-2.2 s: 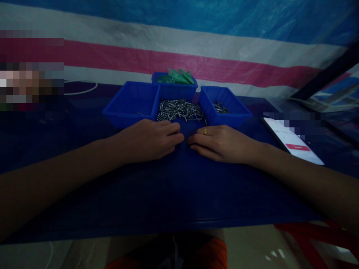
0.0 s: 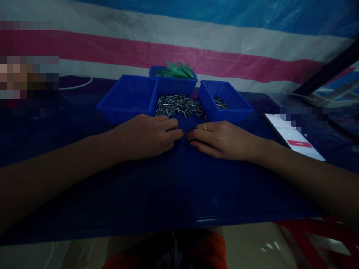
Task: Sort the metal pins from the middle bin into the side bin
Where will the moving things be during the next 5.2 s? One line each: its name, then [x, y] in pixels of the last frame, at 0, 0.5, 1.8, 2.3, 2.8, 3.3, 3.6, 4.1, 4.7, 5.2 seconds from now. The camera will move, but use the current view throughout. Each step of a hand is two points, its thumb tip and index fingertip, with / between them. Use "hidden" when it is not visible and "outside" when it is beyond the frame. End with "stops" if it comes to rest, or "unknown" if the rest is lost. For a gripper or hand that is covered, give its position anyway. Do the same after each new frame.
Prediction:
left hand: [172, 140]/[173, 139] [172, 140]/[173, 139] [179, 139]/[186, 137] [179, 137]/[181, 131] [176, 134]/[170, 133] [180, 135]/[167, 136] [180, 135]/[164, 135] [180, 137]/[170, 136] [179, 138]/[174, 134] [179, 140]/[179, 136]
right hand: [194, 146]/[189, 143] [194, 145]/[189, 143] [194, 138]/[194, 134] [194, 139]/[200, 142] [195, 135]/[199, 139] [194, 135]/[194, 135] [194, 135]/[195, 135] [194, 138]/[196, 138] [194, 140]/[197, 140] [193, 141]/[195, 140]

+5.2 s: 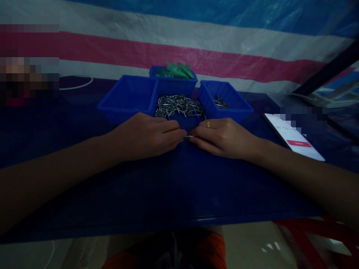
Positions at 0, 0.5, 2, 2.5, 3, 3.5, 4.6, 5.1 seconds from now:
left hand: [179, 140]/[179, 136] [178, 141]/[181, 137] [176, 141]/[173, 139] stops

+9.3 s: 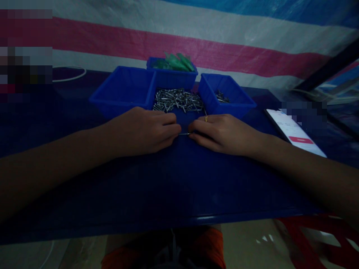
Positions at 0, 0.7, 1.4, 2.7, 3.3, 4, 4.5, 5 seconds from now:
thin metal pin: [186, 134] [186, 134] [186, 134] [186, 130] [186, 129] [187, 127] stops
left hand: [173, 136]/[173, 134] [172, 136]/[173, 134] [173, 136]/[173, 135] [173, 131]/[166, 132] stops
right hand: [192, 138]/[190, 135] [192, 138]/[190, 135] [193, 138]/[191, 136] [194, 136]/[194, 134] [194, 132]/[196, 133] [193, 133]/[192, 129] [193, 131]/[191, 128] [194, 130]/[192, 129]

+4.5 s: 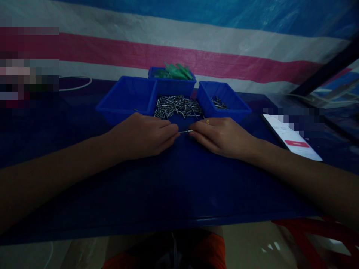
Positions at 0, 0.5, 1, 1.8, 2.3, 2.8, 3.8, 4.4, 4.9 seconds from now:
thin metal pin: [186, 132] [184, 132] [184, 127] [197, 99] [218, 74] hidden hidden hidden hidden
right hand: [191, 136]/[190, 134] [192, 135]/[190, 134] [194, 140]/[189, 129] [199, 123]/[191, 113] [206, 108]/[209, 78] [207, 108]/[217, 75] [193, 136]/[183, 129] [188, 145]/[178, 131] [188, 144]/[178, 129]

